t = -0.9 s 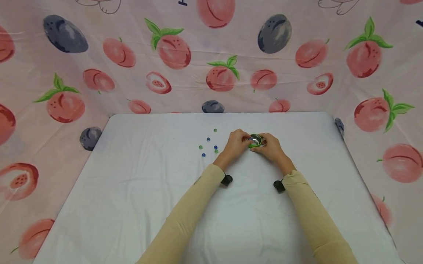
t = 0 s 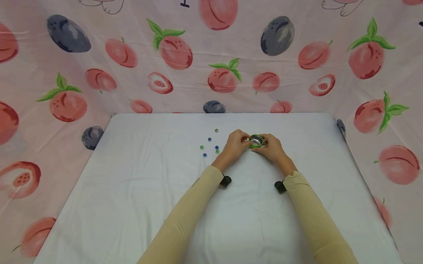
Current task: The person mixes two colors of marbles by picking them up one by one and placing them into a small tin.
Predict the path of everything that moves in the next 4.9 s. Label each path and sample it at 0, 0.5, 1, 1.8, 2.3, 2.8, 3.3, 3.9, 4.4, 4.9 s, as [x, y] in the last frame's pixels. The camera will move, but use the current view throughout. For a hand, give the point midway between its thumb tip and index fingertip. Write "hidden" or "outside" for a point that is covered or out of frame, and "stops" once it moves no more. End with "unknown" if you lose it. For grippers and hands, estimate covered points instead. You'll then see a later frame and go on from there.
left hand: [244, 140] [241, 140] [236, 138] [228, 138] [221, 139] [215, 138] [211, 137] [206, 138] [203, 138] [200, 140]

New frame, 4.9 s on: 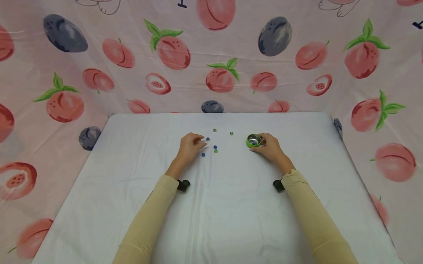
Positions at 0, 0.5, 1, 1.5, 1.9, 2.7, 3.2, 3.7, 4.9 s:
green glass marble: [200, 147] [200, 147] [200, 147] [200, 147] [200, 146] [201, 144] [203, 142] [208, 139] [221, 137]
left hand: [198, 141] [195, 144] [193, 145] [194, 147] [194, 147] [194, 144] [196, 142] [202, 140] [215, 137]

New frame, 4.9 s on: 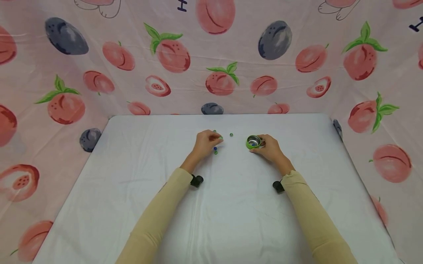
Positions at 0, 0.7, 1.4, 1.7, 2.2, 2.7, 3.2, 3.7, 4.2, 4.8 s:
green glass marble: [221, 138] [227, 138] [232, 138] [234, 138] [239, 138] [242, 139] [245, 139] [248, 140] stops
left hand: [214, 139] [220, 139] [225, 138] [228, 139] [232, 139] [235, 139] [238, 139] [241, 140] stops

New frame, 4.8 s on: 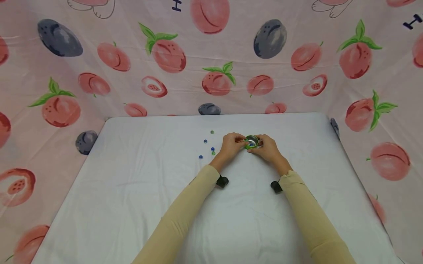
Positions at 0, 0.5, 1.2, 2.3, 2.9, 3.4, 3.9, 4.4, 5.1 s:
left hand: [239, 141] [237, 140] [229, 140] [220, 139] [215, 139] [211, 139] [207, 138] [203, 138] [200, 139]

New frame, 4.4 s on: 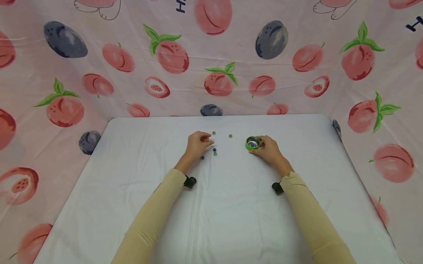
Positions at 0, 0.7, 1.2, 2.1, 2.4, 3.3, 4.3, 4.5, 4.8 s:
blue glass marble: [207, 142] [207, 142] [207, 141] [207, 141] [208, 140] [213, 138] [222, 137] [224, 137] [227, 136]
left hand: [205, 139] [202, 140] [201, 141] [201, 142] [202, 141] [206, 138] [216, 138] [217, 138] [220, 138]

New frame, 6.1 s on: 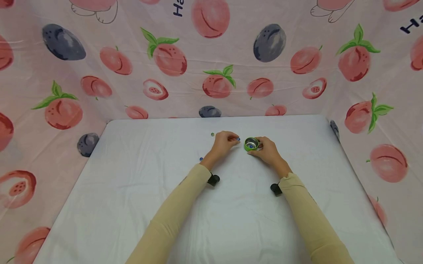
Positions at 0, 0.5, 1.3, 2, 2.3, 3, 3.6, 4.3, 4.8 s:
blue glass marble: [239, 139] [242, 141] [246, 142] [247, 143] hidden hidden hidden hidden hidden
left hand: [232, 140] [235, 140] [239, 143] [239, 144] [237, 143] [231, 144] [225, 146] [218, 146] [211, 147]

